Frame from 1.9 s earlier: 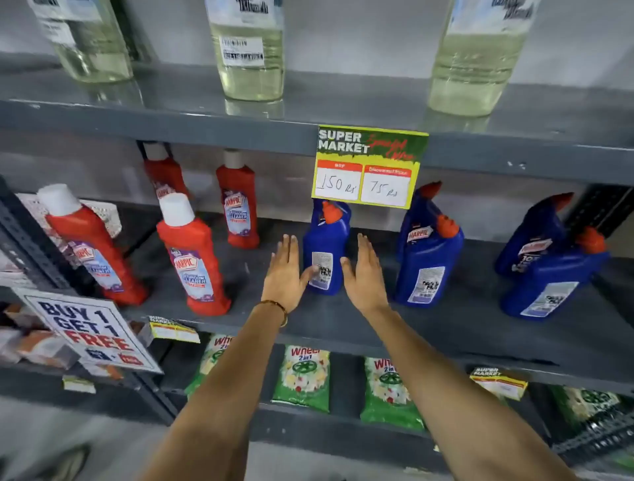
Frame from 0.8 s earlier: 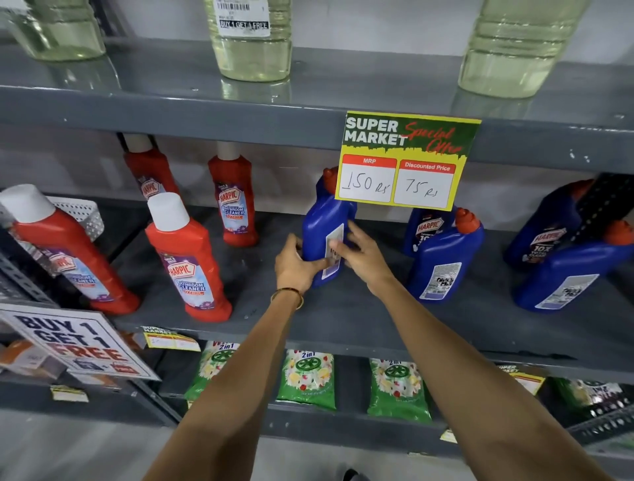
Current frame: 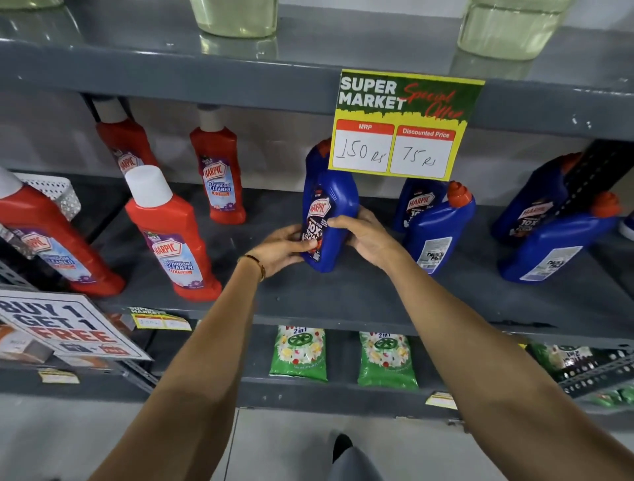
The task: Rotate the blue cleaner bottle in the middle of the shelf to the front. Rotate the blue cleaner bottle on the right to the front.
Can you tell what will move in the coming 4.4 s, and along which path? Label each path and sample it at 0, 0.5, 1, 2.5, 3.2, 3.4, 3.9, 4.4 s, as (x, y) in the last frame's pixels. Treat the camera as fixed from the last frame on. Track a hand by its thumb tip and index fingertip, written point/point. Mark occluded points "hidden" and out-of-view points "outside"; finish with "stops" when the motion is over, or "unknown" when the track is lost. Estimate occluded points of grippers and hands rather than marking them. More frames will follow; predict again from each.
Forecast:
blue Harpic cleaner bottle: (329, 220) (320, 219) (319, 227) stops
blue Harpic cleaner bottle: (437, 232) (437, 232) (437, 232) (438, 233) (442, 220) (450, 216) (464, 226) (453, 225)
left hand: (317, 245)/(318, 230) (324, 257)/(299, 237) (323, 267)/(299, 249) (426, 265)/(408, 245) (436, 247)/(412, 239) (443, 246)/(418, 239) (428, 242)/(436, 250) (445, 264)/(420, 250)
right hand: (325, 225)/(324, 208) (326, 238)/(327, 209) (324, 247)/(327, 216) (440, 251)/(441, 237) (446, 228)/(449, 210) (434, 233)/(435, 215) (462, 229)/(452, 220) (466, 232)/(461, 211)

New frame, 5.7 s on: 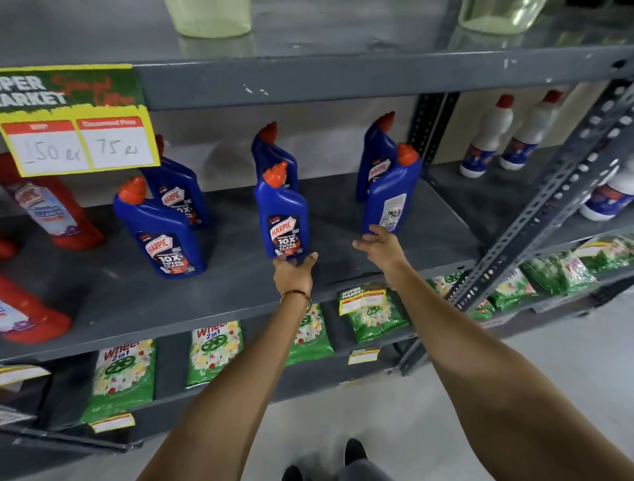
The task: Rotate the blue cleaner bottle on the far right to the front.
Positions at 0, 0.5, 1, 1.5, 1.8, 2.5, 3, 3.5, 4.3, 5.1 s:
blue Harpic cleaner bottle: (391, 194) (391, 194) (396, 192) (406, 175) (416, 166) (422, 181) (416, 184) (410, 192) (405, 196) (424, 218)
left hand: (315, 253)/(294, 258) (378, 223)/(348, 208) (390, 224)/(370, 207) (402, 210)/(381, 200) (406, 207)/(384, 202) (406, 217)/(401, 207) (417, 219)/(386, 209) (407, 224)/(384, 212) (400, 229)/(384, 222) (415, 251)/(396, 243)
right hand: (352, 243)/(368, 229) (404, 214)/(419, 199) (397, 209)/(394, 195) (408, 190)/(403, 173) (397, 192)/(403, 174) (416, 194)/(405, 182) (419, 199)/(414, 178) (417, 205)/(410, 182) (404, 229)/(403, 216) (422, 252)/(420, 240)

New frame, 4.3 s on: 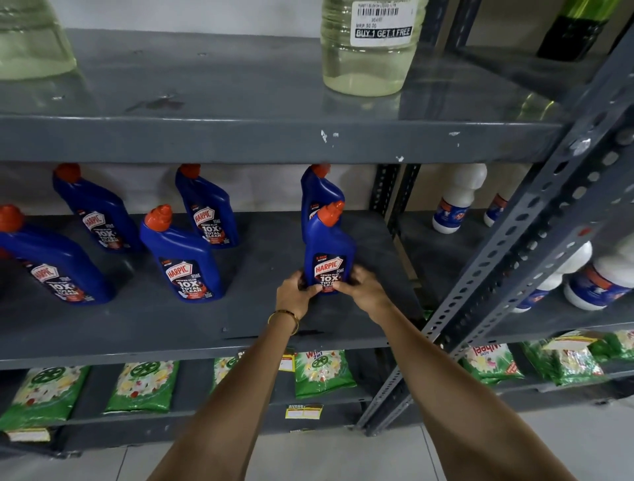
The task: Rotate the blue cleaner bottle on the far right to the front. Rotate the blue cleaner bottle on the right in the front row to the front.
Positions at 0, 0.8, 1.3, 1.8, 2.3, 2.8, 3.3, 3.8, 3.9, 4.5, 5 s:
blue Harpic cleaner bottle: (181, 258) (181, 258) (181, 258) (181, 258) (181, 258) (181, 258) (185, 258) (187, 283) (187, 285) (186, 289) (194, 289)
blue Harpic cleaner bottle: (328, 251) (336, 279) (336, 281) stops
left hand: (322, 286)/(312, 273) (326, 317)/(314, 302) (327, 319)/(314, 303) (300, 321)/(288, 303) (205, 318)/(202, 303) (178, 282)/(174, 276) (181, 284)/(182, 282) (179, 308)/(182, 300) (179, 311)/(182, 303) (177, 315)/(180, 307) (146, 321)/(145, 309)
right hand: (331, 286)/(337, 269) (339, 318)/(346, 301) (338, 322)/(347, 304) (332, 334)/(342, 318) (270, 318)/(272, 344) (206, 284)/(236, 274) (199, 283)/(213, 271) (201, 306)/(213, 294) (202, 310)/(216, 298) (199, 317)/(216, 302) (202, 336)/(230, 321)

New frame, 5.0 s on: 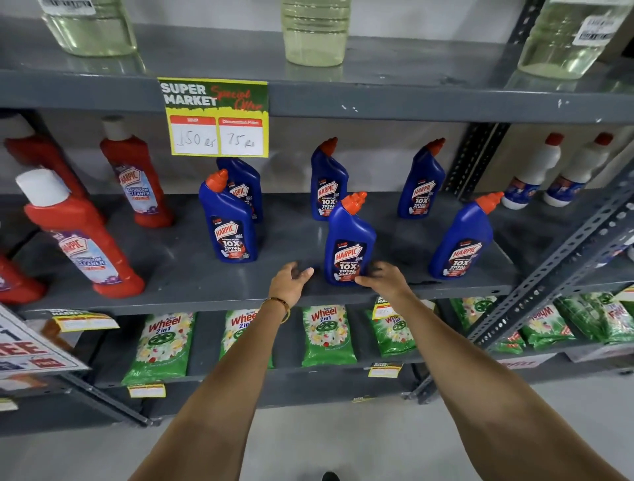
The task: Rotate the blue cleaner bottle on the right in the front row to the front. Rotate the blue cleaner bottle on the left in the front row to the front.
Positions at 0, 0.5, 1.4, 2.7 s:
blue Harpic cleaner bottle: (228, 221) (228, 221) (230, 222) (226, 247)
left hand: (312, 268)/(297, 263) (237, 269)/(230, 267) (223, 248)/(218, 245) (212, 277)/(195, 267)
right hand: (352, 282)/(365, 274) (303, 282)/(314, 288) (242, 249)/(250, 239) (249, 281)/(260, 266)

